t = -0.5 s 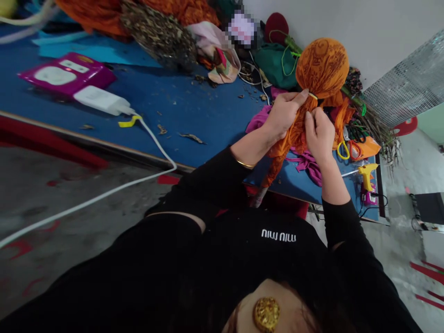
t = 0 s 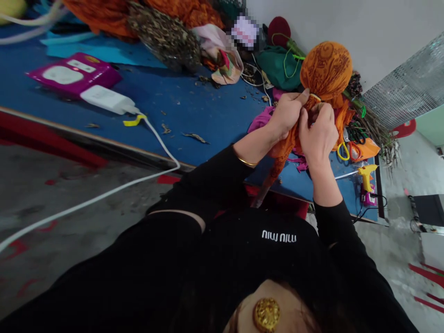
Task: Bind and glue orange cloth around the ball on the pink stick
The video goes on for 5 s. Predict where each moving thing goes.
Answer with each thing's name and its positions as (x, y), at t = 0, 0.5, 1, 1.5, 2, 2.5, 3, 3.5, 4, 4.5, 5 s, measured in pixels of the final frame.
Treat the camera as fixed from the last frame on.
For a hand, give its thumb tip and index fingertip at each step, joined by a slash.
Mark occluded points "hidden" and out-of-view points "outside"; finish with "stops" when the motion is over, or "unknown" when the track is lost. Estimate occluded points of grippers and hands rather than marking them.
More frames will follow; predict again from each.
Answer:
orange cloth-wrapped ball on a stick: (325, 74) (324, 78) (325, 80) (319, 85) (323, 83) (328, 60) (325, 65) (322, 66) (316, 79) (321, 76) (323, 69)
left hand: (309, 83)/(308, 104) (307, 92)/(307, 105) (310, 85)/(305, 105) (305, 99)/(302, 115) (305, 97)/(308, 109) (307, 89)/(313, 95) (306, 91)/(311, 95) (309, 86)/(307, 98) (306, 97)/(303, 106) (299, 97)/(306, 103) (300, 89)/(305, 98)
right hand: (304, 108)/(309, 110) (307, 104)/(309, 110) (309, 106)/(309, 116) (300, 118)/(303, 125) (306, 117)/(305, 126) (317, 100)/(314, 103) (310, 95)/(309, 105) (305, 98)/(304, 106) (300, 113)/(298, 120) (308, 110)/(304, 124) (318, 109)/(312, 109)

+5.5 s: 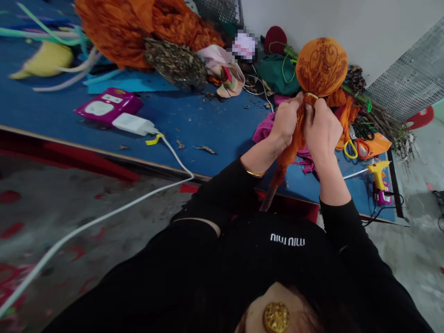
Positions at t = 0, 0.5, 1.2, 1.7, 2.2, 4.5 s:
left hand: (302, 96)/(306, 101) (306, 96)/(305, 108) (304, 102)/(306, 98) (318, 111)/(317, 103) (308, 97)/(309, 109) (306, 81)/(305, 95)
right hand: (308, 102)/(309, 111) (300, 115)/(302, 120) (306, 114)/(305, 124) (321, 108)/(320, 109) (309, 103)/(314, 109) (306, 105)/(301, 117)

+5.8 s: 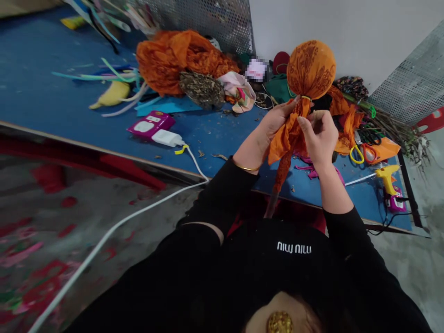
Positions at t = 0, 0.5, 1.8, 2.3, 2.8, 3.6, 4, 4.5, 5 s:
orange cloth-wrapped ball on a stick: (311, 74) (308, 74) (316, 76) (317, 77) (315, 79) (308, 92) (309, 69) (314, 70) (308, 69)
left hand: (297, 98)/(313, 98) (304, 96)/(307, 105) (301, 100)/(304, 106) (304, 100)/(308, 102) (302, 102)/(307, 106) (302, 109)/(301, 118) (289, 95)/(303, 102) (299, 95)/(306, 103) (302, 88)/(297, 105)
right hand: (299, 118)/(305, 123) (299, 118)/(300, 127) (304, 118)/(304, 118) (306, 110)/(311, 117) (305, 110)/(309, 117) (298, 127)/(298, 130) (304, 121)/(307, 122) (308, 112)/(305, 121) (300, 105)/(301, 114)

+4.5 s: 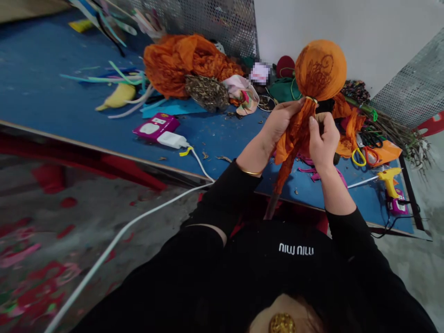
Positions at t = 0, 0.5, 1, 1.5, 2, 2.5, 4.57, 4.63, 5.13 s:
orange cloth-wrapped ball on a stick: (320, 75) (313, 75) (305, 90) (315, 81) (317, 85) (332, 82) (323, 81) (317, 77) (322, 86)
left hand: (304, 99)/(311, 107) (307, 92)/(303, 109) (298, 100)/(297, 115) (294, 100)/(306, 109) (304, 102)/(308, 115) (332, 110)/(320, 119) (308, 99)/(313, 116) (304, 98)/(309, 114) (309, 98)/(308, 125)
right hand: (313, 116)/(309, 125) (305, 109)/(305, 117) (297, 120)/(297, 127) (305, 93)/(337, 52) (300, 98)/(341, 61) (329, 89)/(355, 53) (354, 85)/(334, 80) (354, 87)/(337, 83) (328, 77)/(331, 60)

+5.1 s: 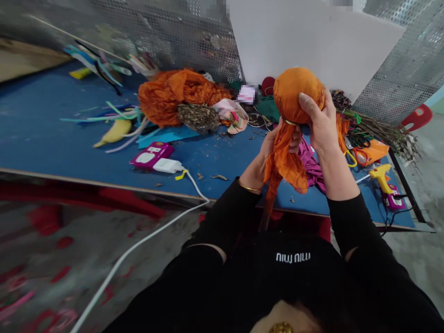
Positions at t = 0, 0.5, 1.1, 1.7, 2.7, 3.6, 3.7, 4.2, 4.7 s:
orange cloth-wrapped ball on a stick: (297, 100) (297, 94) (294, 93) (287, 98) (293, 88) (287, 91) (286, 91) (286, 94) (287, 103)
left hand: (287, 112)/(292, 135) (280, 107)/(293, 128) (283, 112)/(288, 123) (284, 119)/(281, 129) (286, 115)/(285, 116) (282, 116)/(281, 118) (284, 113)/(283, 119) (288, 111)/(282, 124) (288, 120)/(282, 130)
right hand: (298, 93)/(302, 77) (309, 86)/(300, 76) (283, 130)/(291, 139) (278, 141)/(283, 151) (311, 129)/(310, 140) (284, 123)/(289, 132) (284, 122)/(288, 133) (280, 133)/(284, 136) (282, 138)/(287, 148)

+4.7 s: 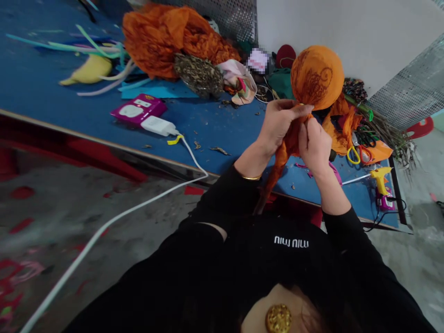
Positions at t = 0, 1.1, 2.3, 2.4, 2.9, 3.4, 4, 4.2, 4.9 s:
orange cloth-wrapped ball on a stick: (316, 81) (317, 66) (322, 79) (322, 80) (322, 88) (342, 84) (339, 94) (343, 89) (345, 91)
left hand: (311, 102)/(304, 111) (310, 88)/(302, 100) (312, 109)/(312, 114) (311, 111)/(312, 115) (312, 114)/(313, 118) (327, 120)/(327, 118) (326, 127)/(327, 124) (326, 129)/(324, 123) (325, 133)/(327, 124)
right hand: (302, 121)/(302, 134) (302, 105)/(302, 117) (317, 84)/(345, 39) (317, 86)/(349, 41) (315, 102)/(349, 56) (322, 105)/(358, 70) (331, 109)/(367, 75) (338, 103)/(379, 67) (336, 100)/(371, 66)

